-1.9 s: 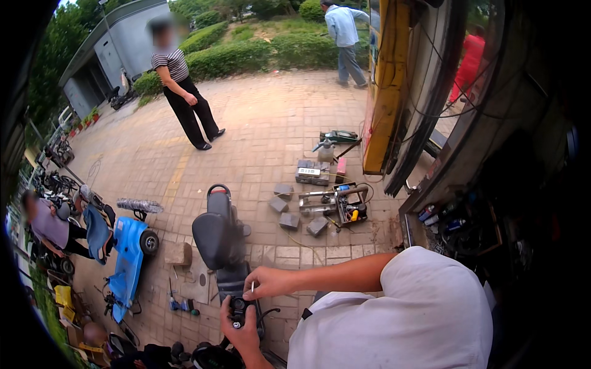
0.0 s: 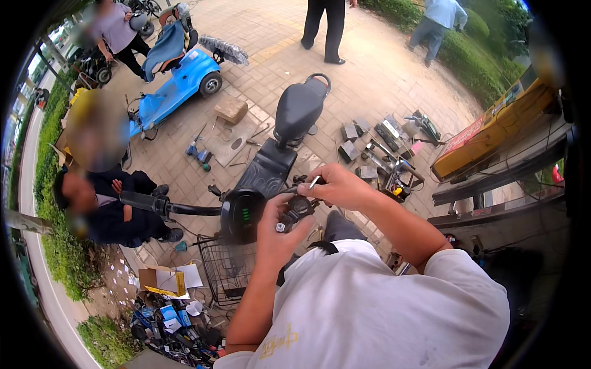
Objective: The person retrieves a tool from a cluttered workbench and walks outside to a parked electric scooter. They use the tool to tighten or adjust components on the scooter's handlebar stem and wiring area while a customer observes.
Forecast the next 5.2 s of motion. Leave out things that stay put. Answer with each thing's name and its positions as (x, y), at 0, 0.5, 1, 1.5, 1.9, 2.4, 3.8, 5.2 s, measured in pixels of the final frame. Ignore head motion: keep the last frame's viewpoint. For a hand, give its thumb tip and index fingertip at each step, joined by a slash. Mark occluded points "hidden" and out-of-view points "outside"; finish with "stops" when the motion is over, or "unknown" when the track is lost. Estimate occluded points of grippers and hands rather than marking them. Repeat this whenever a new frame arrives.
black brake lever assembly: (295, 212) (256, 223) (235, 229) (206, 224) (197, 220) (193, 217) (179, 219) (175, 224)
silver L-shaped hex key: (315, 183) (257, 185) (248, 189) (228, 192) (194, 185) (192, 181) (176, 187) (176, 192)
left hand: (311, 220)/(293, 197) (276, 223)/(250, 210) (255, 221)/(228, 214) (220, 224)/(202, 210) (210, 219)/(191, 209) (206, 211)/(189, 202) (190, 212)/(176, 205) (186, 217)/(181, 214)
right hand: (302, 192)/(304, 194) (254, 199)/(256, 200) (231, 204)/(232, 207) (198, 204)/(212, 200) (188, 204)/(196, 199) (189, 197)/(194, 196) (179, 199)/(184, 197) (179, 202)/(179, 201)

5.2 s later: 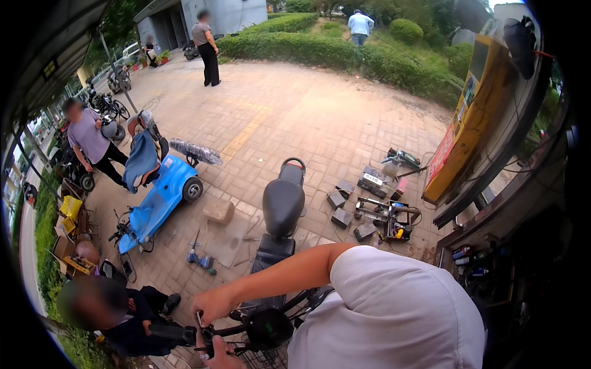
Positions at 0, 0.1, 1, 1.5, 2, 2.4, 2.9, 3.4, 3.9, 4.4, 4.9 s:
black brake lever assembly: (208, 343) (208, 341) (218, 343) (214, 345) (213, 346) (214, 347) outside outside (216, 351) (214, 346) (214, 346)
silver L-shaped hex key: (199, 318) (201, 316) (209, 310) (207, 314) (208, 314) (204, 312) (204, 311) hidden hidden hidden (205, 317)
left hand: (216, 336)/(209, 332) (214, 335)/(211, 334) (222, 334)/(216, 335) (212, 337)/(216, 336) (214, 340)/(217, 338) (216, 342)/(214, 340) outside outside (222, 346)/(215, 344) (218, 341)/(217, 339) (213, 339)/(210, 338)
right hand: (206, 327)/(204, 325) (205, 329)/(204, 326) (206, 324)/(213, 318) (202, 323)/(217, 321) (205, 318)/(214, 322) (202, 322)/(213, 323) (205, 322)/(211, 322) (204, 322)/(210, 323) (204, 322)/(212, 322) (201, 322)/(213, 322) (197, 324)/(213, 326)

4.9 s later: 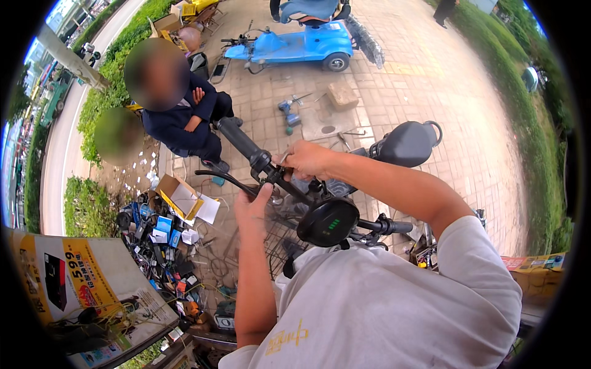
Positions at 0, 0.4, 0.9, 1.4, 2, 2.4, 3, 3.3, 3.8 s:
black brake lever assembly: (259, 189) (246, 190) (246, 185) (253, 186) (261, 185) stops
silver L-shaped hex key: (285, 159) (270, 161) hidden hidden (323, 132) (312, 150) (309, 142) (312, 140) (317, 138)
left hand: (269, 183)/(262, 179) (258, 182)/(265, 173) (250, 179)/(258, 173) (259, 180)/(264, 172) (270, 181)/(277, 165) stops
right hand: (271, 158)/(281, 172) (263, 161)/(275, 174) (269, 163)/(270, 164) (267, 159)/(279, 161) (349, 111)/(337, 118) (337, 128)/(327, 133) (317, 130)/(314, 134) (312, 134)/(308, 134) (317, 132)/(315, 134)

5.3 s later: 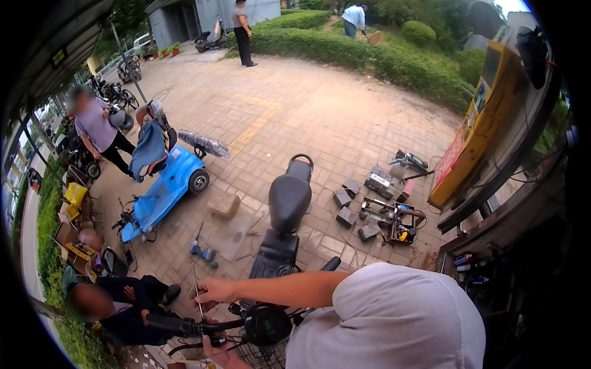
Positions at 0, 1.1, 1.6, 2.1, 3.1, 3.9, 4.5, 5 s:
silver L-shaped hex key: (198, 293) (205, 290) (208, 289) (205, 288) (207, 289) (206, 285) (206, 286) (203, 289)
right hand: (193, 299)/(195, 300) (203, 299)/(200, 299) (205, 298)/(204, 302) (201, 298)/(204, 303) (202, 300)/(206, 304) (201, 295)/(201, 299) (202, 303)/(205, 304) (197, 303)/(203, 307)

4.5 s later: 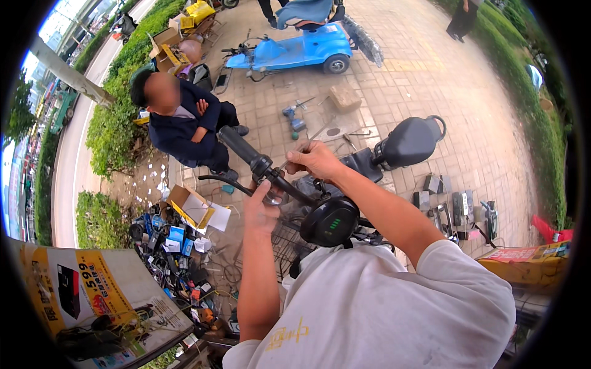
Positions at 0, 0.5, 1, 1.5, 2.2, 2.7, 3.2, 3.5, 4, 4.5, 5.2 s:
black brake lever assembly: (259, 192) (259, 191) (261, 192) (261, 189) (260, 190) (260, 191) (256, 186) (257, 185) (270, 201) (267, 201) (260, 193)
silver L-shaped hex key: (306, 145) (303, 144) (305, 144) (307, 142) (318, 133) (321, 143) (299, 147) (297, 157) (293, 173) (294, 172) (321, 148)
left hand: (268, 181)/(267, 172) (267, 181)/(266, 172) (271, 181)/(272, 171) (264, 180)/(270, 169) (247, 196)/(250, 190) (264, 187)/(264, 187) (261, 180)/(261, 180) (261, 181)/(259, 179) (275, 197)/(266, 191) (227, 150)/(244, 144) (268, 183)/(268, 168)
right hand: (288, 155)/(287, 159) (287, 152)/(286, 160) (290, 153)/(286, 160) (289, 154)/(288, 163) (325, 138)/(318, 130) (329, 144)/(317, 137) (299, 171)/(299, 159) (286, 183)/(287, 174) (301, 199)/(302, 188) (300, 199)/(303, 189) (326, 151)/(314, 146)

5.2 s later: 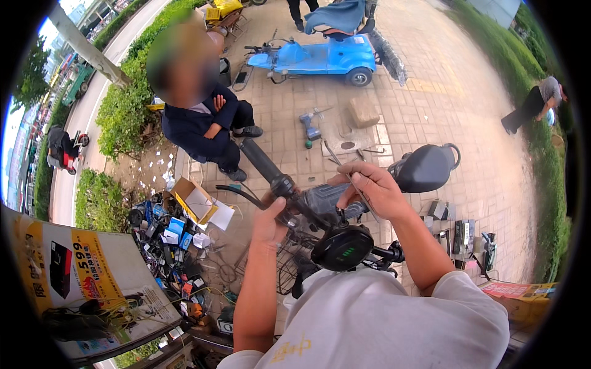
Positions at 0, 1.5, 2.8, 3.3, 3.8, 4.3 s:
silver L-shaped hex key: (346, 173) (333, 211) (325, 175) (297, 184) (299, 187) (304, 182)
left hand: (285, 200)/(286, 183) (286, 197)/(286, 184) (287, 199)/(283, 183) (276, 200)/(273, 185) (284, 199)/(283, 184) (280, 197)/(278, 184)
right hand: (351, 178)/(339, 170) (337, 208)/(324, 203) (316, 175)/(312, 171) (301, 190)/(299, 185) (305, 187)/(303, 184) (308, 184)/(305, 179)

